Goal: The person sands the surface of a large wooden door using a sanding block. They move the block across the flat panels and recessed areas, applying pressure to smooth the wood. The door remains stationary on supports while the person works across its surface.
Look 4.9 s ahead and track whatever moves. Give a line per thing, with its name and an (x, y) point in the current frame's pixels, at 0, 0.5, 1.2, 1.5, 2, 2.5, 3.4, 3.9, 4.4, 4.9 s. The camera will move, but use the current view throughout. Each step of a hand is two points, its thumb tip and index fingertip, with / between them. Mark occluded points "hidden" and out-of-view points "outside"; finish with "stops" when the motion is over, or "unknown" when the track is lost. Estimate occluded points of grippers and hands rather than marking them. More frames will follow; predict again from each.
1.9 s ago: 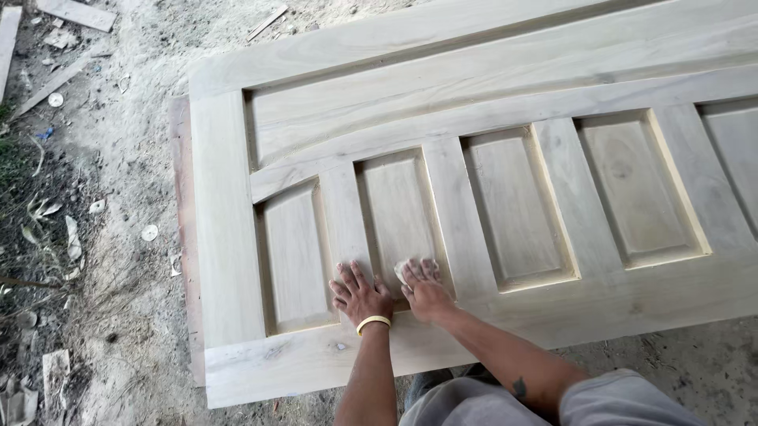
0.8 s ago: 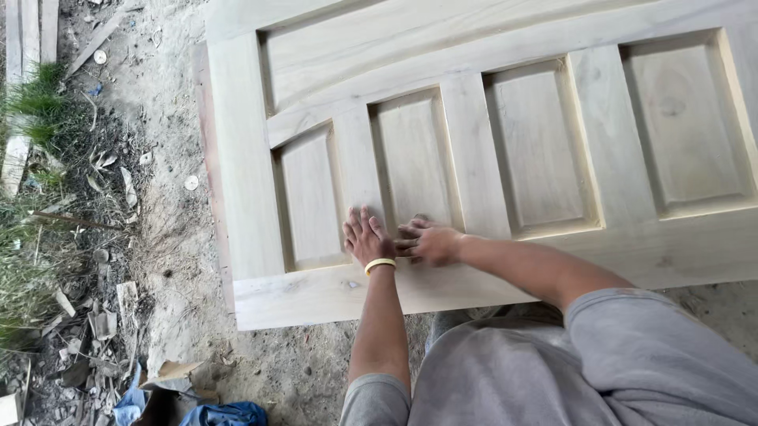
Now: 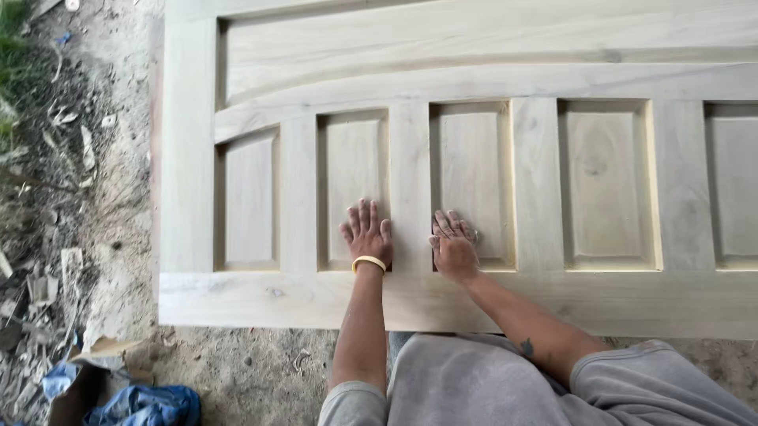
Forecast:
small whitish sanding block: (464, 232) (434, 216) (406, 260) (408, 143) (442, 222) (440, 132) (426, 246) (457, 187) (469, 175) (483, 190)
left hand: (386, 225)/(372, 205) (369, 224)/(343, 208) (367, 223)/(354, 200) (367, 229)/(355, 206) (365, 227)/(352, 203) (353, 222)/(341, 199) (343, 212)/(332, 187) stops
right hand: (434, 239)/(435, 223) (422, 223)/(429, 215) (399, 271)/(391, 246) (399, 167)/(394, 144) (434, 257)/(426, 231) (418, 149)/(428, 130) (409, 241)/(418, 220) (432, 197)/(443, 173) (462, 193)/(466, 169) (459, 203)/(469, 183)

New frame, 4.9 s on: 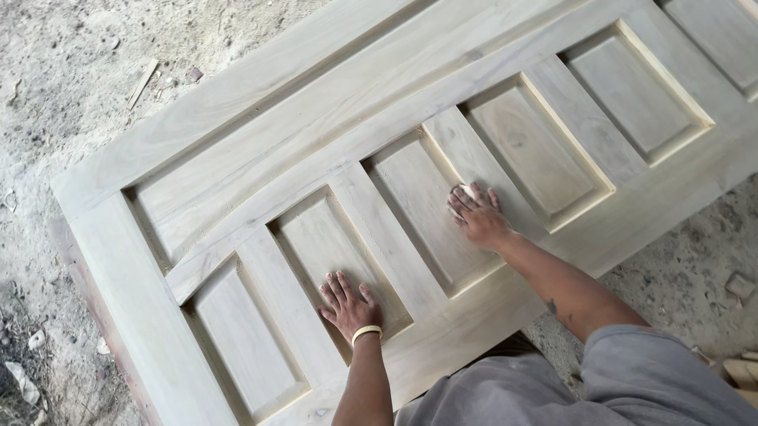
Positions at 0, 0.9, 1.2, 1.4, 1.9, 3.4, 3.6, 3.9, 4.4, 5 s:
small whitish sanding block: (467, 196) (470, 182) (484, 225) (458, 223) (451, 193) (479, 241) (467, 178) (488, 199) (562, 235) (531, 280)
left hand: (362, 285)/(337, 271) (392, 283)/(366, 271) (410, 271)/(379, 275) (420, 265)/(388, 270) (432, 266)/(399, 269) (437, 273)/(406, 275) (451, 267)/(418, 267) (462, 248)/(430, 246) (505, 268)/(467, 269) (520, 311)/(484, 292)
right hand: (455, 218)/(451, 196) (461, 200)/(460, 173) (471, 246)/(458, 224) (458, 234)/(438, 219) (443, 212)/(428, 196) (486, 258)/(467, 237) (466, 194)/(454, 174) (498, 219)/(477, 203) (576, 251)/(546, 252) (528, 288)/(504, 275)

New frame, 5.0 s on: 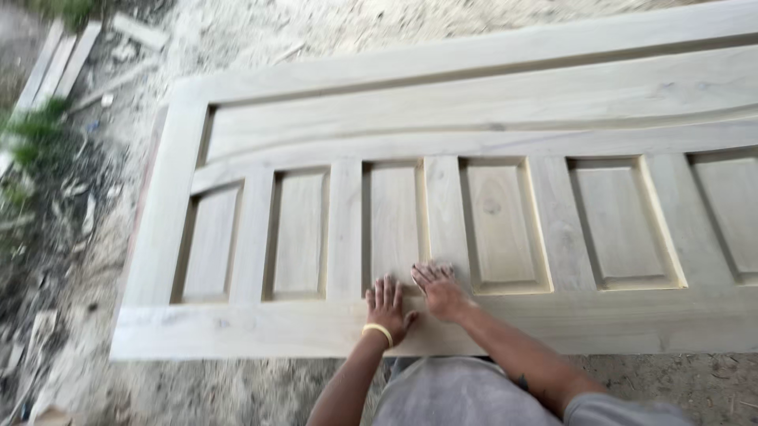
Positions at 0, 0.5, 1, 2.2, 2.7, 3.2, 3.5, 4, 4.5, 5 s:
small whitish sanding block: (431, 276) (454, 299) (531, 229) (584, 334) (554, 244) (507, 299) (503, 324) (520, 238) (508, 214) (521, 290)
left hand: (410, 297)/(392, 268) (400, 288)/(391, 275) (484, 335)/(479, 304) (535, 319)/(502, 294) (497, 323)/(475, 294) (471, 288)/(453, 264) (465, 294)/(461, 266) (476, 302)/(477, 265) (468, 300)/(470, 264) (454, 263)/(429, 240)
right hand: (424, 279)/(413, 261) (437, 316)/(441, 289) (510, 240)/(514, 216) (553, 323)/(559, 305) (529, 229)/(542, 217) (490, 297)/(495, 280) (495, 321)/(491, 302) (498, 251)/(505, 235) (490, 223)/(496, 203) (501, 293)/(509, 273)

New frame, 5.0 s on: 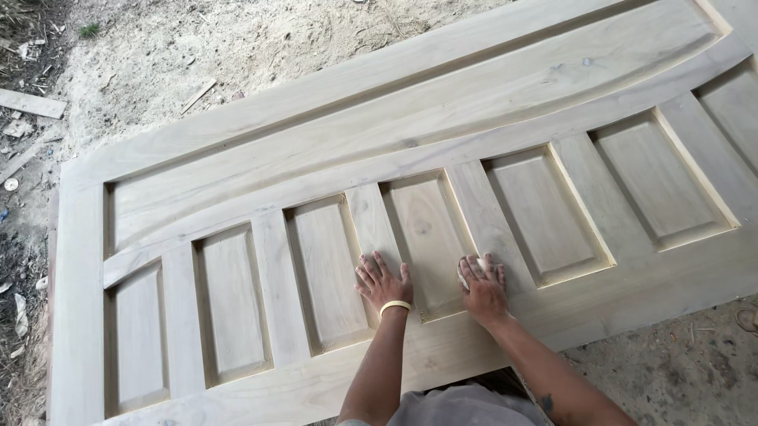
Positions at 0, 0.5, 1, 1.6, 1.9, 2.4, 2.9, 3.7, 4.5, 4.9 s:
small whitish sanding block: (477, 270) (419, 181) (396, 190) (428, 186) (443, 294) (438, 269) (464, 146) (478, 225) (465, 270) (456, 260)
left hand: (404, 266)/(374, 251) (400, 254)/(368, 242) (402, 251)/(369, 239) (405, 253)/(374, 239) (406, 249)/(376, 238) (410, 267)/(393, 239) (474, 272)/(458, 254) (451, 246)/(433, 230) (393, 309)/(382, 275) (402, 304)/(396, 275)
right hand: (459, 279)/(462, 257) (396, 186)/(403, 172) (397, 189)/(393, 173) (425, 200)/(417, 181) (454, 299)/(429, 283) (433, 285)/(426, 260) (442, 173)/(442, 150) (483, 247)/(465, 239) (442, 288)/(444, 265) (437, 274)/(435, 249)

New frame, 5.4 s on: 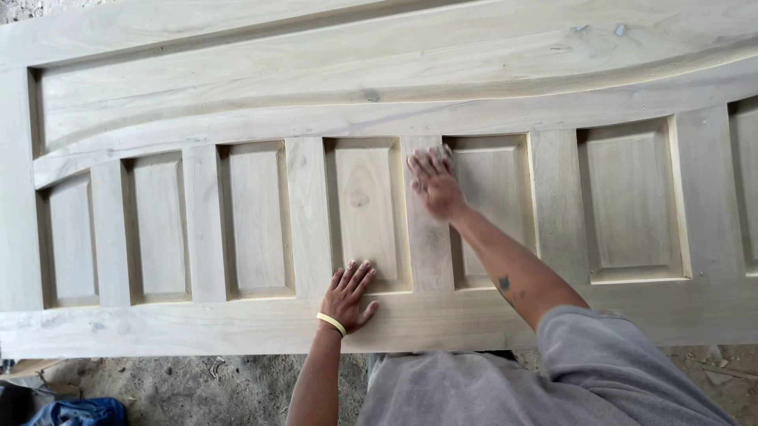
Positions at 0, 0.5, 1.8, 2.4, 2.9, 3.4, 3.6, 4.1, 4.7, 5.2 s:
small whitish sanding block: (432, 161) (414, 141) (454, 211) (472, 203) (487, 197) (484, 162) (472, 153) (460, 240) (507, 249) (444, 268)
left hand: (376, 306)/(371, 272) (372, 309)/(365, 276) (388, 261)/(373, 236) (389, 261)/(376, 235) (390, 256)/(375, 233) (388, 255)/(373, 233) (389, 254)/(375, 232) (369, 241)/(353, 219) (372, 234)/(357, 212) (379, 255)/(357, 237)
right hand: (413, 196)/(409, 171) (391, 169)/(389, 143) (440, 224)/(440, 208) (453, 218)/(451, 194) (461, 201)/(468, 178) (454, 161)/(458, 145) (455, 159)/(458, 144) (460, 235)/(463, 223) (474, 243)/(487, 224) (437, 276)/(430, 263)

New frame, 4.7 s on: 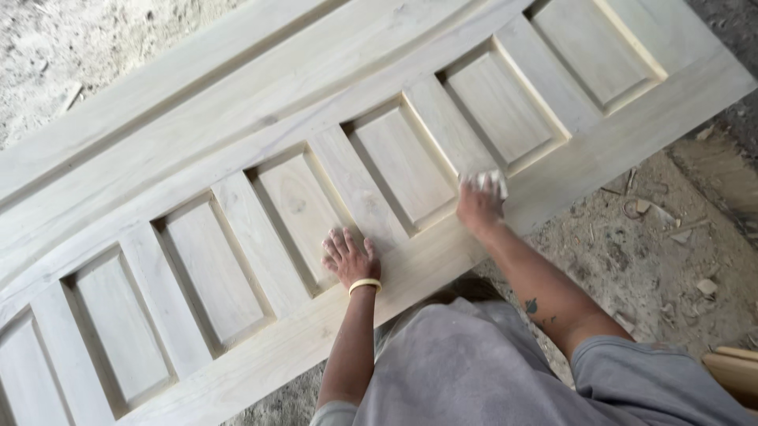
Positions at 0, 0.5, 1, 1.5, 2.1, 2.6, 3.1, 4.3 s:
small whitish sanding block: (488, 186) (446, 228) (481, 163) (484, 162) (476, 219) (453, 183) (423, 153) (463, 130)
left hand: (368, 234)/(344, 222) (382, 252)/(353, 246) (475, 232)/(454, 214) (483, 230)/(470, 218) (429, 263)/(404, 252) (423, 263)/(384, 237) (401, 267)/(361, 241) (488, 220)/(466, 198)
right hand: (459, 195)/(461, 176) (444, 237)/(431, 231) (464, 183)/(456, 162) (468, 180)/(461, 159) (465, 232)/(449, 214) (441, 204)/(431, 182) (408, 174)/(404, 154) (464, 147)/(451, 126)

